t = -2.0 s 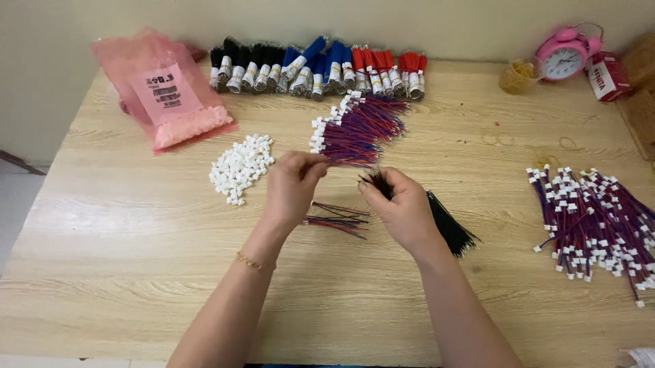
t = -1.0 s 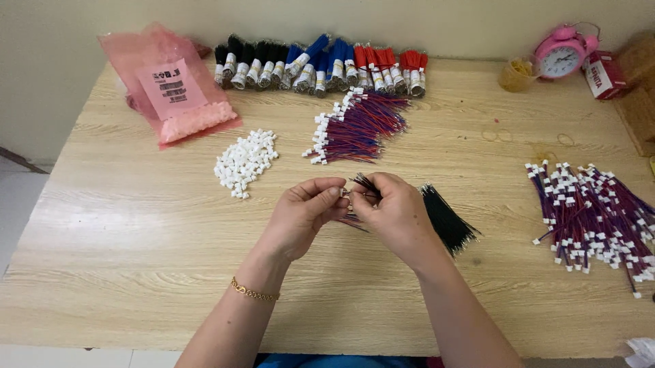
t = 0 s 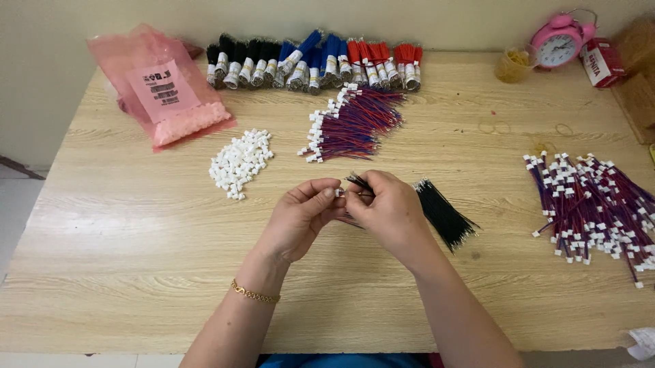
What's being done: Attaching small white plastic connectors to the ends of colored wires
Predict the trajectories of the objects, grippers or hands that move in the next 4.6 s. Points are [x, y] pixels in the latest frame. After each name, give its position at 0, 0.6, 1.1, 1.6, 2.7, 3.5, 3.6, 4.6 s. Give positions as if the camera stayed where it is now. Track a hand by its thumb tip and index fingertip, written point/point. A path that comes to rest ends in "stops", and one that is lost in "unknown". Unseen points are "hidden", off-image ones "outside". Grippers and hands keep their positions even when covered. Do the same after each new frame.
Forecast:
bunch of black wires: [362, 184] [363, 184] [360, 184] [378, 165] [375, 167] [366, 178] [366, 178] [358, 181]
white connector with red and blue wires: hidden hidden hidden hidden [333, 152] [347, 176] [338, 180] [340, 185]
left hand: [331, 191]/[338, 184] [332, 188]/[337, 183] [335, 186]/[339, 180] [319, 190]/[322, 186] [305, 149]/[311, 142] [329, 185]/[332, 175] [326, 185]/[328, 174] [330, 188]/[335, 177]
right hand: [349, 196]/[353, 192] [350, 191]/[354, 194] [346, 188]/[350, 189] [369, 169]/[365, 180] [356, 172]/[357, 170] [352, 178]/[353, 178] [351, 177]/[353, 176] [346, 185]/[350, 182]

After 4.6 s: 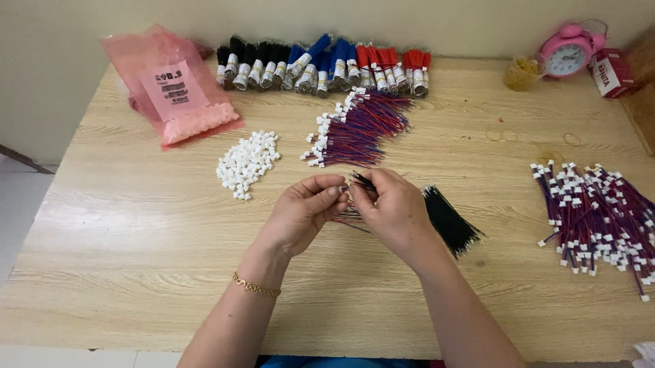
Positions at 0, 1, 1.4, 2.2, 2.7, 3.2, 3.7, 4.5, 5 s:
bunch of black wires: [365, 185] [398, 153] [388, 165] [381, 177] [371, 182] [370, 181] [366, 181] [357, 180] [392, 154]
white connector with red and blue wires: hidden hidden [350, 148] [356, 179] [348, 182] [348, 183] [347, 182] [344, 184] hidden
left hand: [336, 191]/[342, 181] [322, 157]/[324, 146] [326, 144]/[328, 137] [348, 178]/[351, 173] [335, 180]/[342, 171] [336, 180]/[344, 172] [336, 179]/[343, 171] [338, 184]/[343, 177] [322, 151]/[319, 144]
right hand: [353, 189]/[357, 186] [392, 155]/[382, 167] [377, 165]/[374, 171] [362, 179]/[361, 175] [358, 184]/[359, 183] [358, 185]/[361, 186] [354, 183]/[358, 184] [348, 182]/[355, 188] [385, 154]/[380, 163]

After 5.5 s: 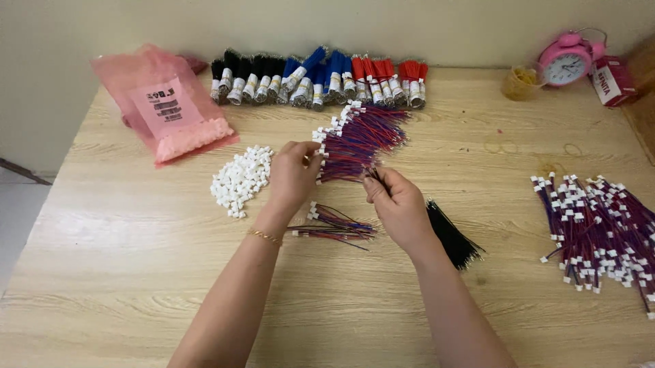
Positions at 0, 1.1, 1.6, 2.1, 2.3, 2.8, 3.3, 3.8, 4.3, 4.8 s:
bunch of black wires: [380, 181] [369, 197] [365, 202] [359, 202] [358, 204] [381, 173] [379, 184] [365, 194] stops
white connector with red and blue wires: [343, 162] [342, 200] [341, 203] [341, 202] [339, 204] hidden hidden hidden hidden hidden
white connector with red and blue wires: hidden hidden hidden hidden hidden hidden [347, 164] [343, 194] [342, 204] [341, 204]
left hand: [320, 158]/[320, 150] [331, 195]/[337, 193] [330, 192]/[339, 194] [338, 194]/[344, 196] [337, 197]/[341, 199] [325, 164]/[323, 157] [328, 159]/[324, 155] [338, 191]/[342, 186] [332, 196]/[338, 195] [329, 196]/[338, 191]
right hand: [369, 179]/[364, 180] [349, 203]/[351, 201] [347, 209]/[350, 205] [344, 209]/[349, 209] [343, 210]/[348, 212] [376, 175]/[372, 187] [366, 181]/[364, 185] [347, 197]/[346, 195] [348, 198]/[347, 205] [351, 205]/[353, 205]

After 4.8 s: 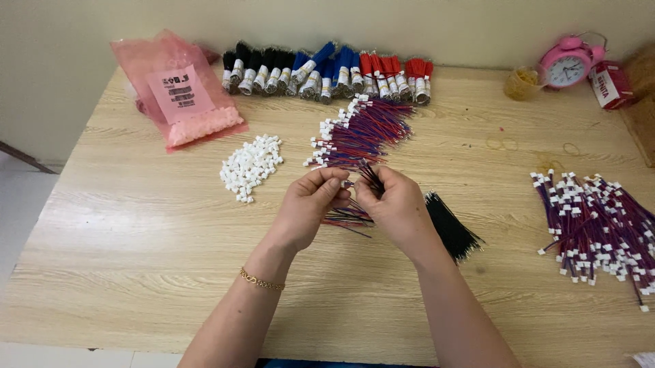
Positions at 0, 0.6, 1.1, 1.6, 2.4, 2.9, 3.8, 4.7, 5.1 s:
bunch of black wires: [372, 180] [371, 182] [370, 178] [369, 176] [388, 157] [374, 161] [377, 168] [373, 180] [373, 182]
white connector with red and blue wires: hidden hidden hidden hidden hidden hidden [345, 159] [355, 176] [349, 180]
left hand: [336, 180]/[345, 176] [339, 180]/[347, 175] [338, 178]/[346, 174] [338, 178]/[341, 171] [324, 180]/[330, 175] [315, 178]/[323, 174] [320, 164]/[322, 163] [348, 179]/[352, 178] [333, 175]/[343, 170]
right hand: [358, 187]/[360, 187] [357, 189]/[360, 191] [358, 182]/[362, 185] [356, 184]/[362, 186] [378, 160]/[372, 171] [376, 165]/[371, 165] [374, 171]/[369, 170] [363, 179]/[356, 178] [360, 186]/[356, 184]

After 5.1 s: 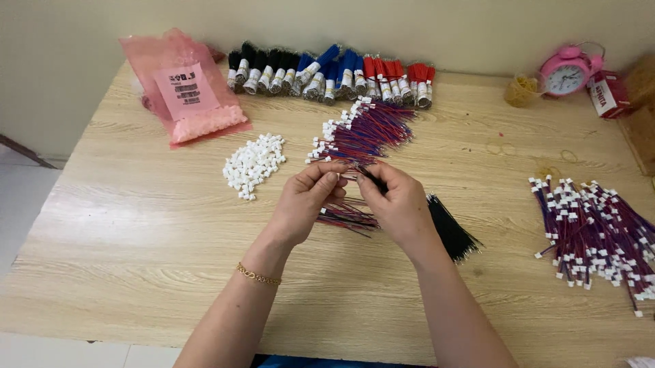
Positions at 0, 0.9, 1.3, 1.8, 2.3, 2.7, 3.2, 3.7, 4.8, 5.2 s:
bunch of black wires: [374, 180] [361, 178] [359, 186] [389, 154] [377, 170] [365, 173] [368, 174] [379, 177] stops
white connector with red and blue wires: [350, 178] [347, 181] [346, 191] hidden hidden hidden hidden hidden hidden hidden
white connector with red and blue wires: hidden hidden hidden hidden [346, 164] [350, 164] [357, 173] [355, 173] [352, 179] [353, 179]
left hand: [334, 173]/[344, 169] [338, 174]/[343, 172] [341, 186]/[344, 187] [317, 175]/[319, 167] [321, 165]/[322, 161] [333, 162]/[336, 155] [353, 176]/[353, 174] [345, 171]/[347, 169] [341, 177]/[347, 171] [341, 178]/[347, 171]
right hand: [361, 184]/[357, 182] [354, 180]/[359, 179] [346, 187]/[349, 187] [386, 160]/[380, 166] [371, 167]/[367, 171] [360, 176]/[358, 176] [362, 177]/[359, 183] [360, 178]/[361, 175] [362, 180]/[362, 184] [362, 179]/[364, 183]

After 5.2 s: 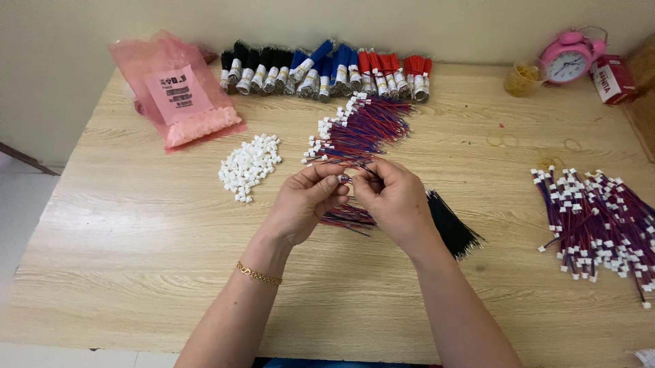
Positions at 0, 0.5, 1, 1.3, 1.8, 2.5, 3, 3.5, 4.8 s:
bunch of black wires: [372, 179] [370, 181] [368, 177] [391, 149] [374, 170] [370, 182] [368, 180] [351, 190] [368, 179]
white connector with red and blue wires: hidden hidden hidden [346, 169] [345, 161] [346, 181] [348, 182] [343, 198] hidden
left hand: [336, 178]/[342, 171] [340, 179]/[345, 171] [327, 191]/[332, 184] [321, 178]/[322, 171] [325, 164]/[322, 157] [333, 179]/[340, 170] [337, 182]/[342, 172] [324, 191]/[329, 182] [343, 173]/[344, 168]
right hand: [357, 180]/[358, 183] [352, 178]/[356, 183] [360, 174]/[360, 189] [387, 152]/[381, 165] [365, 173]/[362, 172] [354, 184]/[353, 183] [353, 180]/[358, 182] [343, 191]/[348, 196] [358, 178]/[355, 175]

